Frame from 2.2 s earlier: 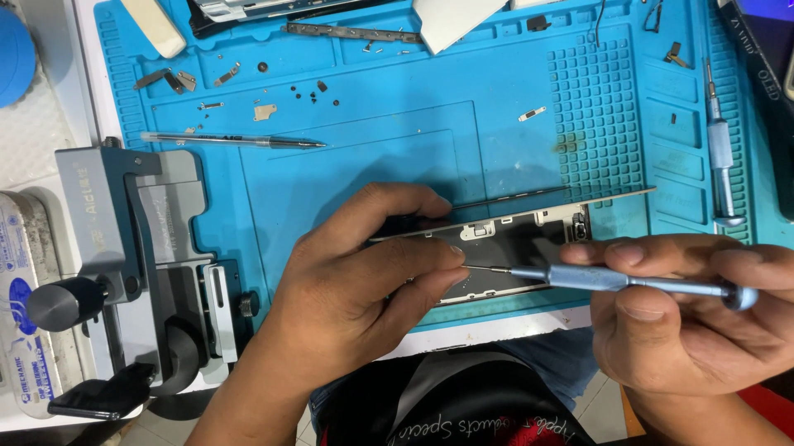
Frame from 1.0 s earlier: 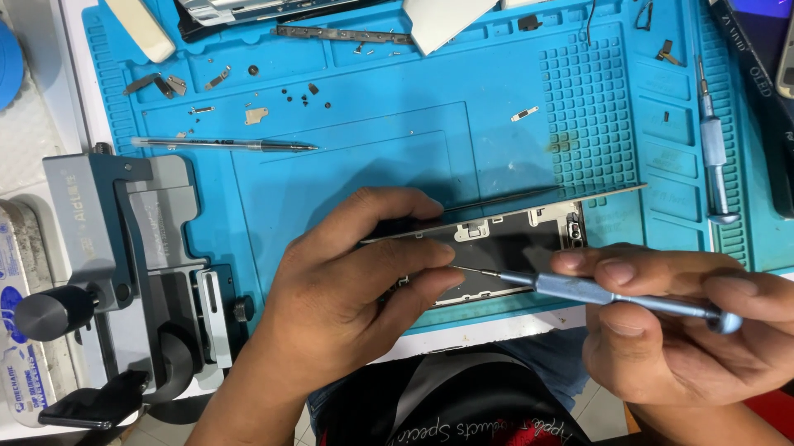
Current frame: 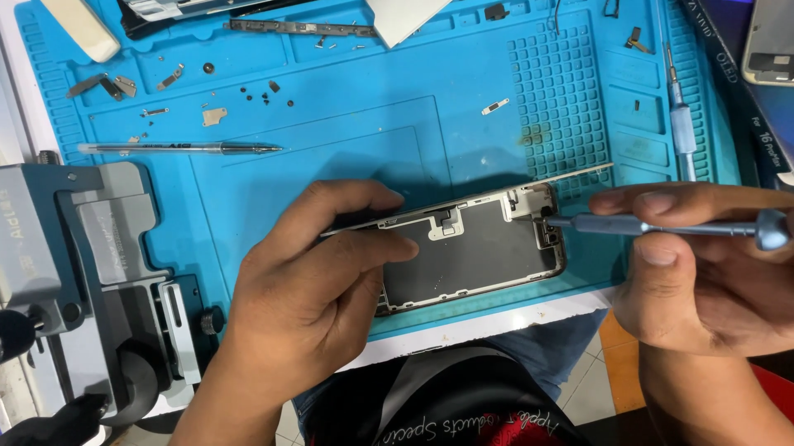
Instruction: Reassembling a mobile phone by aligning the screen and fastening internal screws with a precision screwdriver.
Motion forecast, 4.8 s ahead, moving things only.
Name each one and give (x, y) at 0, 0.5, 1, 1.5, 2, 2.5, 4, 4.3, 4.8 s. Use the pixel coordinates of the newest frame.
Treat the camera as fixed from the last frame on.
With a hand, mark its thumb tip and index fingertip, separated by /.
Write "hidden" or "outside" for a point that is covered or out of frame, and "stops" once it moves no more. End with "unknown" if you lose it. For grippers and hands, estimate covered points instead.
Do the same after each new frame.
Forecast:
light blue precision screwdriver: (639, 225) (631, 232) (605, 239) (602, 238) (585, 214) (583, 217) hidden (585, 47) (527, 85)
left hand: (359, 248)/(407, 253) (359, 248)/(409, 251) (351, 248)/(406, 248) (351, 246)/(406, 245) (350, 237)/(403, 237) (349, 237)/(402, 237) (371, 255)/(409, 262) (372, 260)/(410, 263) (372, 260)/(415, 266)
right hand: (659, 234)/(746, 236) (659, 244)/(756, 245) (580, 274)/(699, 236) (600, 255)/(727, 229) (600, 252)/(663, 235) (592, 254)/(647, 232) (721, 113)/(711, 99) (548, 70)/(552, 53) (519, 105)/(550, 105)

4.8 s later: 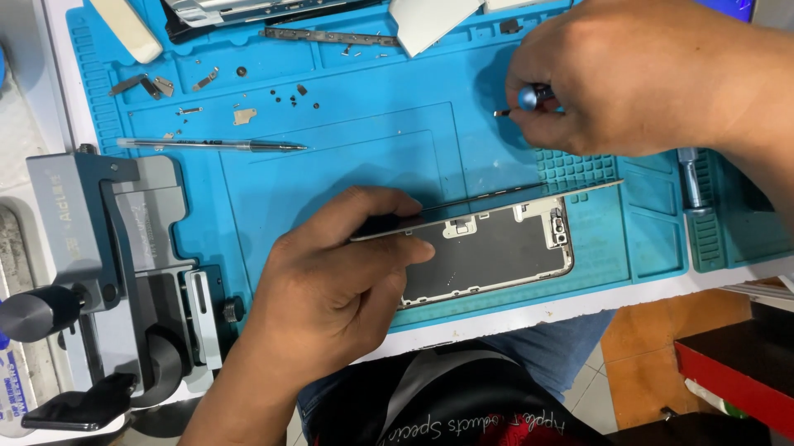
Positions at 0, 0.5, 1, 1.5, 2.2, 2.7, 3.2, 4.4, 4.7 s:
light blue precision screwdriver: (533, 95) (528, 179) (519, 299) (515, 301) (551, 281) (585, 378) (516, 335) (638, 201) (640, 200)
phone screen panel: (486, 202) (483, 202) (476, 208) (476, 212) (476, 216) (481, 209) (477, 209) (460, 197) (461, 196)
small silver metal bracket: (502, 113) (485, 155) (462, 212) (430, 289) (430, 294) (447, 285) (439, 282) hidden hidden
left hand: (388, 251)/(428, 257) (389, 251)/(432, 242) (428, 274)/(434, 250) (428, 280)/(433, 266) (426, 290)/(435, 279) (426, 280)/(427, 284) (428, 278)/(431, 264) (444, 268)/(412, 267) (424, 253)/(455, 234)

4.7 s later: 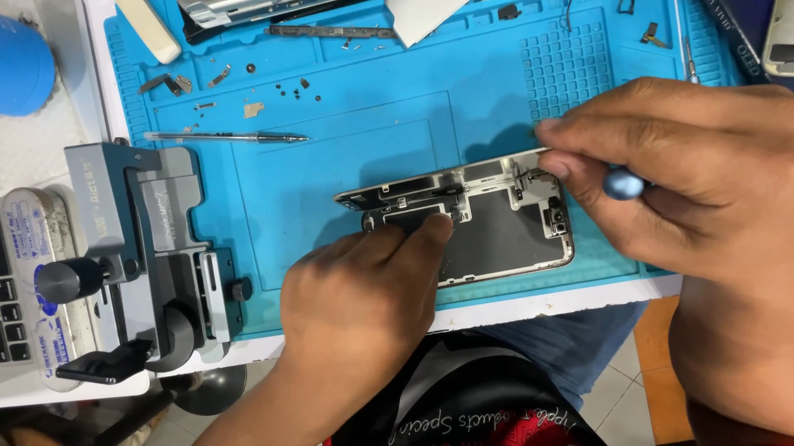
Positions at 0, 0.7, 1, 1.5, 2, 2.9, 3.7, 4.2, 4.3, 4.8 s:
light blue precision screwdriver: (623, 185) (624, 189) (624, 190) (625, 192) (625, 196) stops
left hand: (413, 240)/(443, 222) (430, 236)/(439, 238) (422, 229)/(417, 271) (434, 236)/(436, 238) (436, 239)/(445, 214) (451, 225)/(432, 243) (452, 221)/(432, 239) (464, 217)/(438, 249) (465, 214)/(440, 255) (473, 225)/(448, 211)

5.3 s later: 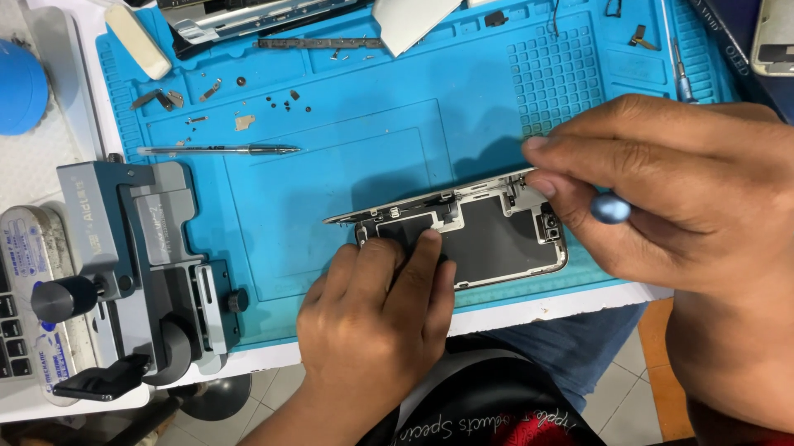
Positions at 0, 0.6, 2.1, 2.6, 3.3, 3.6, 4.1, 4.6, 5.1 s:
light blue precision screwdriver: (609, 208) (609, 211) hidden (422, 59) (580, 249) (568, 245) (567, 244) (567, 252) (568, 258)
phone screen panel: (432, 198) (432, 200) (460, 221) (455, 215) (461, 204) stops
left hand: (446, 262)/(433, 236) (442, 268)/(427, 236) (360, 259)/(385, 231) (353, 265)/(372, 274) (407, 267)/(403, 250) (409, 268)/(401, 252) (404, 267)/(401, 257) stops

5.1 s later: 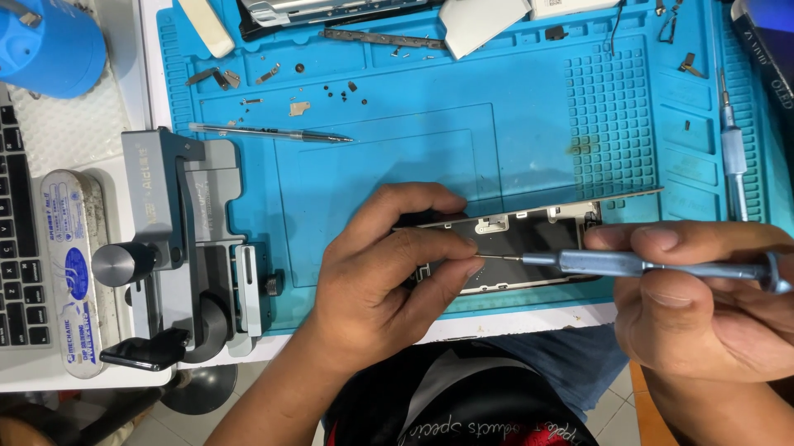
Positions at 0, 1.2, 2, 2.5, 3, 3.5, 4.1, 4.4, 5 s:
light blue precision screwdriver: (620, 264) (605, 230) (566, 227) hidden hidden hidden hidden hidden (698, 75)
phone screen panel: (533, 206) (536, 191) (530, 188) (532, 189) (495, 196) (483, 197) (480, 198) (470, 202) (530, 197)
left hand: (476, 259)/(471, 249) (393, 242)/(430, 252) (393, 233)/(424, 238) (388, 240)/(425, 241) (389, 237)/(425, 240) (388, 240)/(426, 241) (402, 226)/(418, 229) (408, 221)/(416, 174) (414, 222)/(435, 188)
right hand: (677, 272)/(676, 254) (642, 260)/(722, 240) (584, 264)/(621, 229) (548, 253)/(547, 244) (503, 245)/(500, 222) (502, 233)/(487, 225) (506, 231)/(484, 232) (542, 222)/(505, 232) (692, 98)/(698, 88)

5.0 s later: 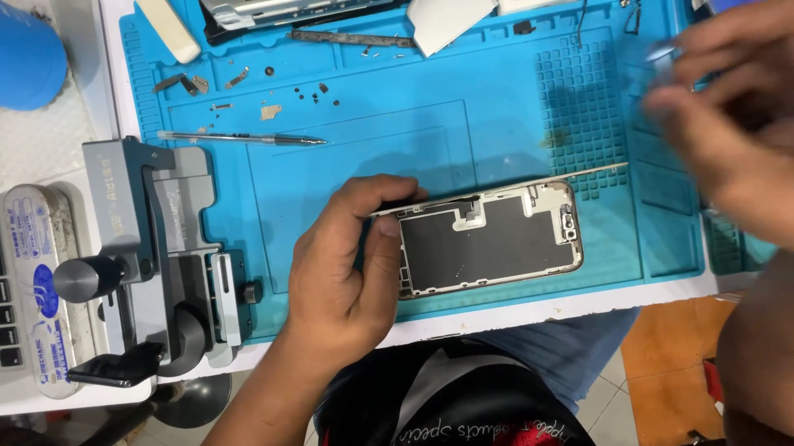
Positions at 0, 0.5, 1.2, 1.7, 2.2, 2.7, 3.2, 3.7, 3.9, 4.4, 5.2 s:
light blue precision screwdriver: (663, 64) (644, 138) (602, 141) (602, 141) (602, 141) (592, 146) (624, 128) (602, 131) stops
phone screen panel: (499, 191) (504, 196) (498, 206) (501, 213) (504, 216) (505, 220) (505, 219) (501, 223) (502, 225) (509, 225) (509, 230)
left hand: (385, 221)/(406, 186) (398, 224)/(418, 196) (401, 237)/(421, 205) (409, 245)/(427, 221) (412, 252)/(428, 222) (422, 266)/(434, 229) (420, 266)/(434, 231) (419, 274)/(435, 233) (418, 282)/(440, 238) (419, 268)/(455, 230) (424, 277)/(458, 233)
right hand: (660, 87)/(666, 77) (631, 169)/(600, 131) (601, 204)/(584, 178) (560, 210)/(563, 178) (639, 180)/(628, 147) (577, 161)/(609, 170) (621, 140)/(640, 128) (621, 228)/(580, 186) (619, 228)/(582, 186) (582, 268)/(575, 231) (578, 254)/(578, 250)

